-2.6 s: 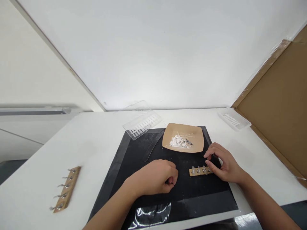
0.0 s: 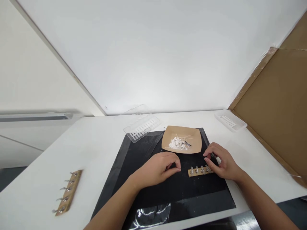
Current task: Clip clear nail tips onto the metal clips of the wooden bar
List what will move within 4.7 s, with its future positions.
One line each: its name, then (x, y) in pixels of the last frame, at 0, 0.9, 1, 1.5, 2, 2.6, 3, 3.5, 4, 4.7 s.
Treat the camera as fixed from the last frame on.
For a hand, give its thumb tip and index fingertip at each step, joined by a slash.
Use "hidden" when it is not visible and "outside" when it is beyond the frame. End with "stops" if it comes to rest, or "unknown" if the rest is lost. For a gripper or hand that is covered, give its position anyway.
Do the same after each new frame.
clear nail tip: (180, 169) (179, 151) (174, 150) (173, 145) (171, 145) (170, 144) (170, 143) (180, 129) (182, 127) (186, 112)
left hand: (180, 169)/(179, 171) (180, 151)/(177, 154) (177, 148)/(174, 152) (174, 146)/(171, 146) (171, 148)/(173, 145) (169, 146)/(173, 145) (168, 146)/(172, 145) (175, 154)/(176, 150) (175, 155)/(177, 156) (151, 140)/(147, 125)
right hand: (206, 159)/(205, 157) (183, 155)/(181, 150) (176, 155)/(175, 151) (175, 143)/(177, 144) (170, 143)/(177, 143) (170, 145)/(172, 143) (171, 141)/(172, 143) (183, 127)/(182, 131) (185, 125)/(186, 129) (195, 114)/(194, 116)

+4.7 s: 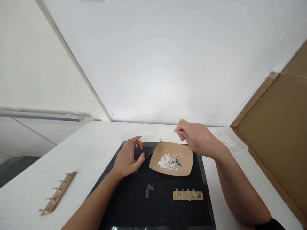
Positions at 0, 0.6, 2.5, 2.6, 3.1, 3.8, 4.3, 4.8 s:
black curved nail file: (140, 164) (145, 162) (163, 143) (164, 144) (163, 146) (163, 149) stops
clear nail tip: (175, 132) (202, 118) (173, 141) (172, 140) (170, 142) (166, 149) (164, 151) (164, 151)
left hand: (143, 153)/(142, 138) (146, 159)/(145, 157) (159, 152)/(159, 151) (159, 153)/(160, 154) (160, 154)/(165, 153) (161, 156)/(164, 161) (159, 155)/(162, 162) (160, 156)/(161, 164)
right hand: (185, 135)/(182, 137) (209, 121)/(208, 123) (175, 142)/(176, 146) (174, 142)/(175, 146) (172, 142)/(173, 147) (169, 146)/(171, 152) (166, 148)/(167, 154) (166, 148)/(168, 153)

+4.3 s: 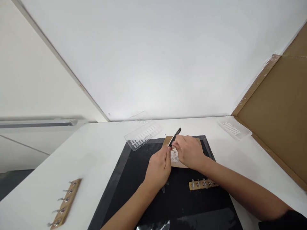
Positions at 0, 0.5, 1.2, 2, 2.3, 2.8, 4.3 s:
black curved nail file: (172, 141) (172, 143) (171, 140) (170, 140) (170, 141) (170, 142) (158, 139)
clear nail tip: (173, 143) (172, 144) (173, 138) (172, 137) (172, 138) (172, 139) (178, 132)
left hand: (170, 147)/(172, 154) (170, 148)/(172, 156) (169, 148)/(170, 157) (168, 148)/(169, 157) (168, 148)/(170, 156) (168, 148)/(169, 157) (156, 143)/(155, 151)
right hand: (174, 140)/(177, 146) (174, 141)/(177, 145) (175, 139)/(178, 144) (176, 138)/(178, 145) (175, 138)/(178, 144) (175, 139)/(177, 145) (180, 130)/(183, 135)

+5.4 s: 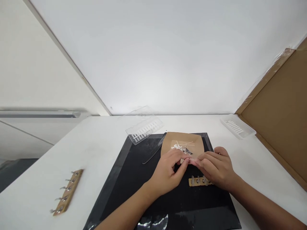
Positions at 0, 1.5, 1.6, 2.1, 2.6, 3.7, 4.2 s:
clear nail tip: (189, 160) (195, 165) (201, 165) (218, 175) stops
left hand: (188, 160)/(193, 161) (194, 165)/(193, 173) (193, 166)/(194, 169) (196, 174)/(197, 172) (195, 174)/(196, 173) (195, 175)/(194, 173) (200, 190)/(195, 176)
right hand: (194, 160)/(204, 169) (193, 169)/(199, 163) (198, 171)/(203, 163) (217, 187)/(217, 174) (217, 189)/(217, 175) (217, 190)/(217, 178) (220, 190)/(214, 174)

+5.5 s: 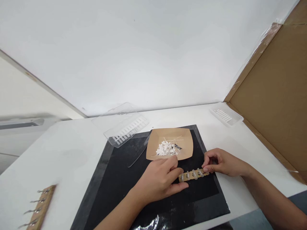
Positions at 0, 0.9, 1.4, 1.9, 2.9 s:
left hand: (187, 182)/(180, 174) (186, 184)/(179, 175) (186, 181)/(180, 174) (184, 181)/(179, 174) (186, 189)/(182, 168)
right hand: (203, 172)/(205, 170) (209, 181)/(206, 171) (208, 180)/(206, 172) (208, 183)/(202, 168) (202, 175)/(201, 166)

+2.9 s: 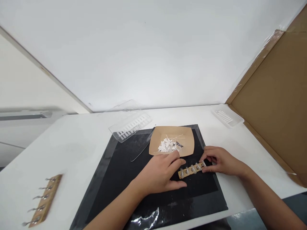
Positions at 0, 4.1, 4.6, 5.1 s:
wooden bar with metal clips: (47, 199) (31, 209) (20, 203) (180, 176)
left hand: (186, 184)/(183, 164) (47, 202)/(26, 215) (36, 200)/(38, 208) (175, 181)/(173, 171)

